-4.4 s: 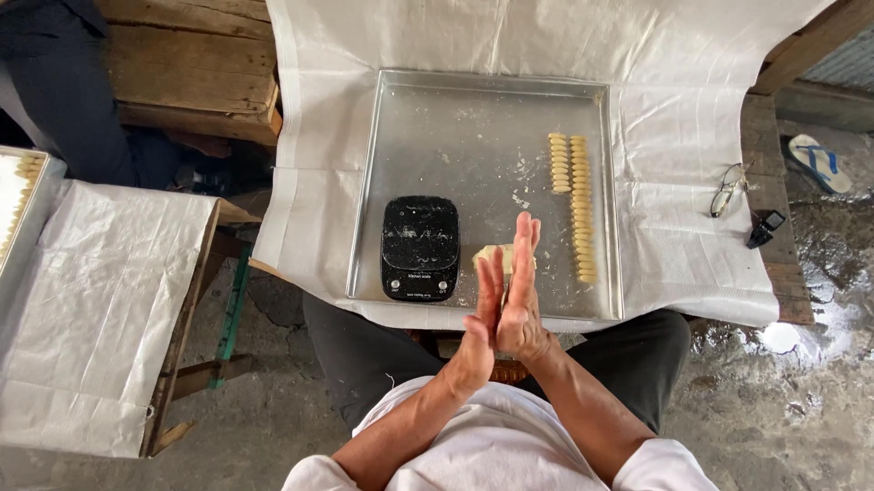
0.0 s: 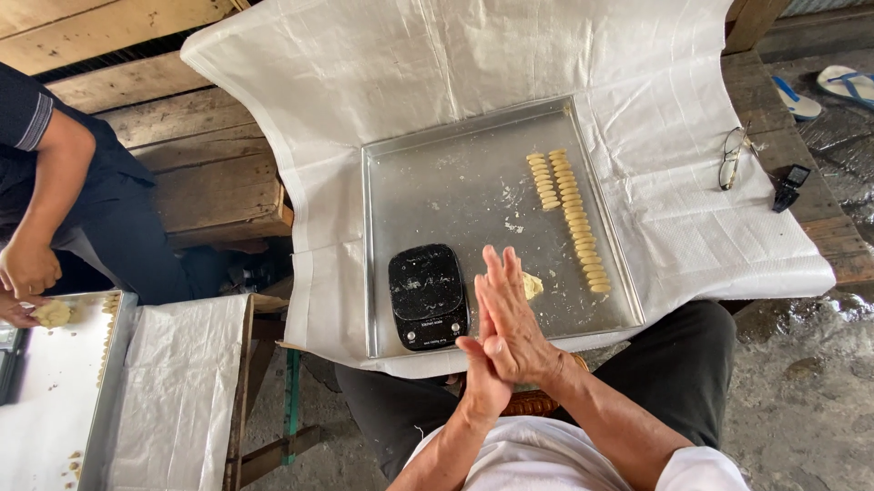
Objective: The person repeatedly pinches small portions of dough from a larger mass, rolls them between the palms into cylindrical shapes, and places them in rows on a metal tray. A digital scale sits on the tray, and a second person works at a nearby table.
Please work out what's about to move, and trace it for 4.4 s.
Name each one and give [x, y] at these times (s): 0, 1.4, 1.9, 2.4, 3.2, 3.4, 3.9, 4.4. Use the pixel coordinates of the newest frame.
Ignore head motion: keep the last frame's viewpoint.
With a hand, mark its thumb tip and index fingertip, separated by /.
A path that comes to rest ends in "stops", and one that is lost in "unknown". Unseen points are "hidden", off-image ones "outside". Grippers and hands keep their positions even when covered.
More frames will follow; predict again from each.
left hand: [465, 337]/[488, 285] [465, 288]/[430, 282] [423, 321]/[438, 263] [436, 339]/[462, 280] [453, 338]/[472, 281] [432, 333]/[449, 272] [443, 342]/[449, 274] [412, 334]/[437, 264]
right hand: [491, 343]/[478, 280] [443, 364]/[423, 295] [459, 378]/[443, 312] [476, 351]/[460, 280] [484, 351]/[470, 288] [466, 380]/[448, 304] [441, 409]/[425, 306] [462, 388]/[444, 304]

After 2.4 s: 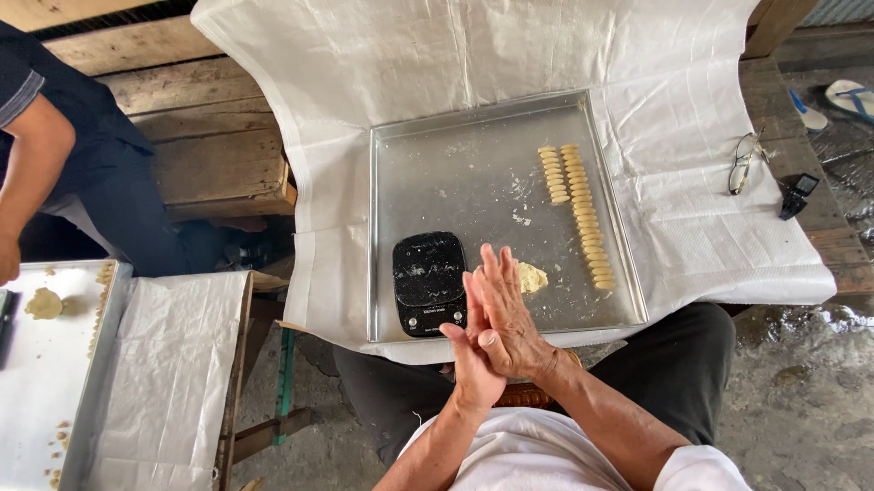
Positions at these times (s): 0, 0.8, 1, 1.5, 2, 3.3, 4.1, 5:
left hand: [444, 327]/[473, 269] [463, 327]/[484, 270] [441, 321]/[460, 260] [454, 331]/[462, 261] [422, 320]/[449, 251] [489, 297]/[493, 257] [489, 329]/[479, 273] [487, 344]/[490, 273]
right hand: [492, 341]/[478, 267] [496, 343]/[485, 276] [479, 371]/[463, 292] [454, 400]/[440, 292] [472, 379]/[457, 291] [500, 385]/[491, 307] [486, 400]/[468, 308] [513, 399]/[494, 320]

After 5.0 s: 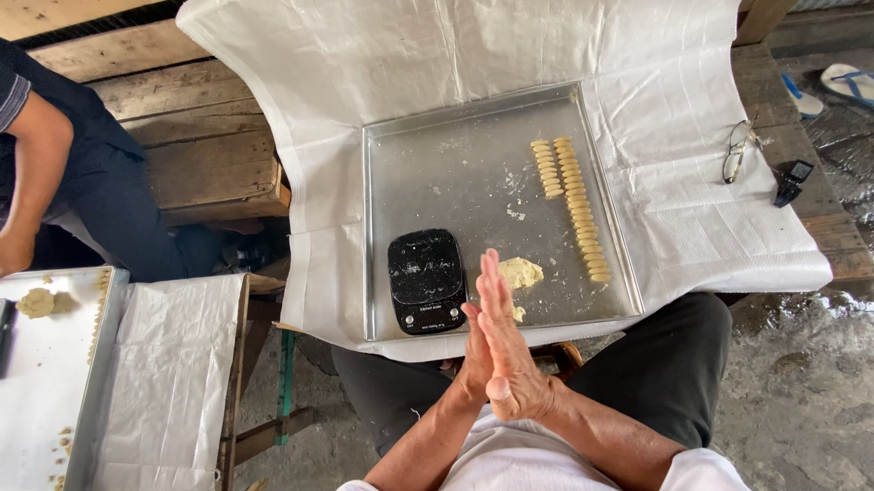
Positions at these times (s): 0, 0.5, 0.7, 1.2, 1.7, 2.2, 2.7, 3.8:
left hand: [475, 335]/[477, 265] [473, 329]/[477, 262] [446, 310]/[461, 252] [401, 301]/[449, 254] [395, 312]/[435, 250] [436, 308]/[465, 258] [456, 321]/[482, 264] [460, 303]/[472, 247]
right hand: [501, 388]/[480, 311] [494, 347]/[479, 274] [485, 364]/[462, 296] [459, 403]/[448, 324] [454, 381]/[443, 308] [495, 302]/[484, 247] [503, 274]/[491, 237] [485, 338]/[477, 272]

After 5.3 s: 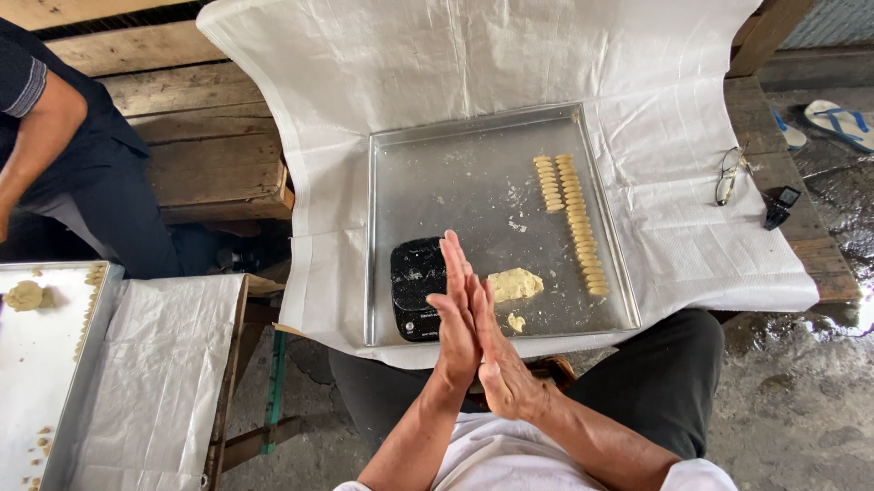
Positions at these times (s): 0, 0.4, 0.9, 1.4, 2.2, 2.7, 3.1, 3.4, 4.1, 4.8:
left hand: [434, 302]/[444, 241] [461, 344]/[457, 273] [467, 347]/[456, 268] [428, 316]/[452, 246] [437, 353]/[449, 288] [429, 325]/[455, 268] [458, 347]/[456, 277] [441, 311]/[480, 260] [459, 316]/[485, 264] [476, 347]/[472, 288]
right hand: [489, 365]/[479, 287] [481, 342]/[493, 257] [488, 386]/[469, 295] [483, 372]/[465, 288] [471, 362]/[456, 296] [462, 349]/[452, 283] [461, 373]/[445, 311] [471, 367]/[455, 303] [488, 369]/[472, 298] [473, 378]/[454, 307]

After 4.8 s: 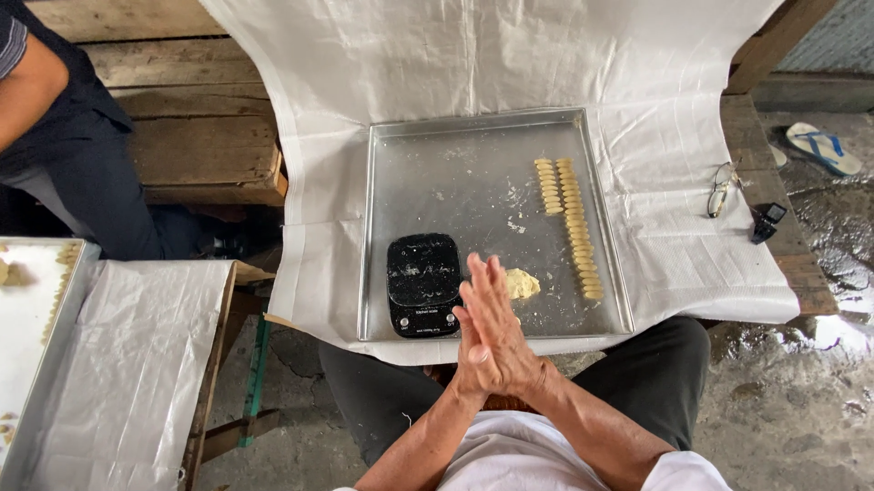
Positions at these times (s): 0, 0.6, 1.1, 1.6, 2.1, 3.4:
left hand: [469, 344]/[468, 282] [452, 310]/[449, 253] [432, 322]/[464, 265] [493, 341]/[497, 280] [485, 336]/[475, 244] [429, 306]/[443, 250]
right hand: [465, 376]/[448, 302] [455, 382]/[437, 300] [482, 336]/[467, 263] [491, 379]/[465, 295] [472, 383]/[450, 298] [431, 325]/[417, 254]

